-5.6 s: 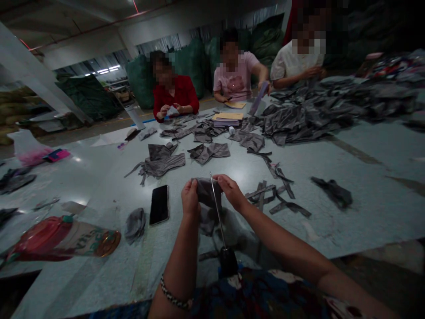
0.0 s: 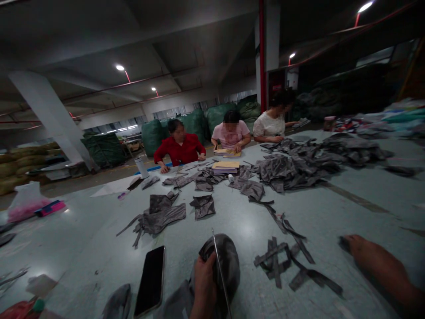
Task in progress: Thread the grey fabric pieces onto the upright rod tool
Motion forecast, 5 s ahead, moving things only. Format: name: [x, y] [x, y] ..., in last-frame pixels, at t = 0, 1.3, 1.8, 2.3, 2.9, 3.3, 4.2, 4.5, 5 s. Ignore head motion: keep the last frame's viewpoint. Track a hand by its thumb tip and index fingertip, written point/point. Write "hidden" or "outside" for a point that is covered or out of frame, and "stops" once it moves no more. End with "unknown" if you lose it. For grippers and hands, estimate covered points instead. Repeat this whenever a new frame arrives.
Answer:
grey fabric piece: hidden [223, 266] [223, 262] [217, 245] [217, 229] [221, 230] [213, 225] [216, 232] [215, 227]
bundle of dark grey fabric strips: [347, 245] hidden [358, 246] stops

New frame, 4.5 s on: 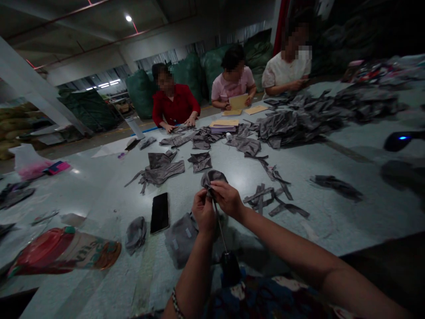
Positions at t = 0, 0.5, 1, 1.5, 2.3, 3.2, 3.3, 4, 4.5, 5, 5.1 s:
grey fabric piece: [212, 180] [212, 176] [213, 176] [209, 172] [216, 172] [219, 181] [219, 182] [216, 176] [210, 165] [212, 170] [212, 173]
left hand: [210, 192]/[208, 190] [205, 169]/[203, 172] [207, 168]/[208, 169] [202, 170]/[207, 171] [217, 175]/[213, 173] [217, 174]/[214, 177] [217, 175]/[214, 176] [212, 173]/[211, 177] [208, 170]/[205, 169] [205, 175]/[205, 177] [205, 178]/[206, 179]
right hand: [215, 191]/[208, 187] [214, 168]/[212, 171] [215, 169]/[214, 171] [214, 181]/[211, 174] [218, 174]/[216, 170] [217, 175]/[217, 181] [216, 175]/[214, 179] [220, 173]/[219, 177] [212, 166]/[211, 168] [212, 172]/[208, 174] [212, 175]/[209, 177]

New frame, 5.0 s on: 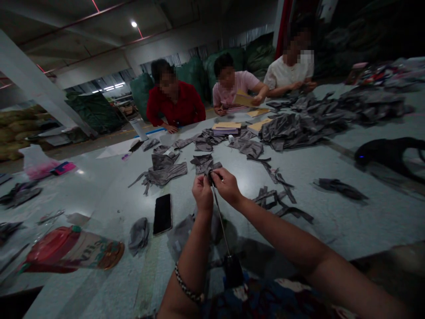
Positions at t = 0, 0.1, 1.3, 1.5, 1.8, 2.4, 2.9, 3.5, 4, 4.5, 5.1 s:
grey fabric piece: [214, 172] [214, 174] [215, 177] [216, 178] [214, 184] [213, 183] [213, 184] stops
left hand: [207, 177]/[208, 179] [207, 179]/[208, 181] [207, 182]/[207, 183] [208, 185]/[209, 188] [212, 197]/[212, 200] [209, 185]/[209, 188] [207, 185]/[207, 185] [206, 181]/[208, 188] [206, 182]/[207, 187] [207, 184]/[207, 190] [209, 184]/[206, 186]
right hand: [214, 174]/[210, 176] [214, 177]/[211, 178] [214, 193]/[208, 190] [215, 194]/[209, 191] [215, 196]/[210, 191] [216, 198]/[208, 193] [215, 197]/[208, 194] [213, 194]/[207, 191] [214, 196]/[208, 193] [215, 200]/[208, 196] [217, 202]/[211, 192]

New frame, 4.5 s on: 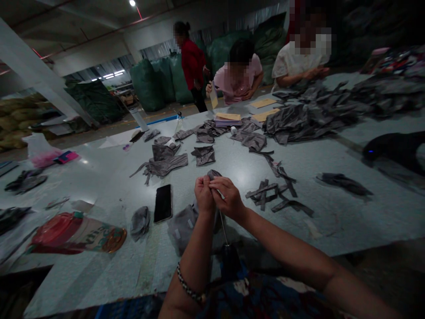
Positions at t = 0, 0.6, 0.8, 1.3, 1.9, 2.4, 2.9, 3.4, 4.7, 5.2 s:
grey fabric piece: [213, 176] [213, 178] [212, 178] [212, 179] [210, 187] [213, 178] [216, 190] [216, 193] [215, 187] [217, 187]
left hand: [207, 176]/[208, 181] [209, 175]/[207, 177] [209, 175]/[206, 177] [209, 179]/[205, 180] [197, 177]/[201, 175] [214, 178]/[224, 180] [217, 201]/[226, 200] [211, 200]/[215, 195] [210, 175]/[219, 177] [215, 183]/[220, 185]
right hand: [215, 191]/[208, 187] [217, 193]/[211, 184] [217, 193]/[212, 181] [216, 193]/[210, 187] [220, 192]/[215, 187] [220, 202]/[213, 189] [227, 223]/[218, 214] [235, 216]/[227, 211] [224, 184]/[220, 177] [215, 177]/[213, 177]

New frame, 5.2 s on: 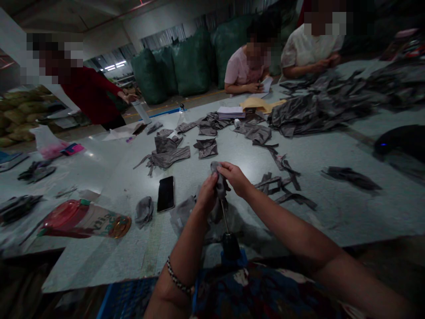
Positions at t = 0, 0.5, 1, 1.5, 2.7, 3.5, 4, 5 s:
grey fabric piece: [219, 179] [221, 184] [222, 181] [220, 182] [215, 179] [213, 187] [218, 184] [216, 182]
left hand: [216, 175]/[222, 178] [222, 172]/[220, 172] [224, 175]/[222, 176] [221, 182]/[225, 190] [206, 166]/[209, 173] [211, 166]/[212, 164] [214, 170]/[216, 177] [216, 167]/[217, 174]
right hand: [217, 169]/[215, 169] [225, 171]/[225, 177] [220, 162]/[220, 170] [219, 167]/[223, 177] [217, 174]/[215, 171] [224, 186]/[221, 192] [221, 181]/[223, 191] [217, 173]/[221, 182]

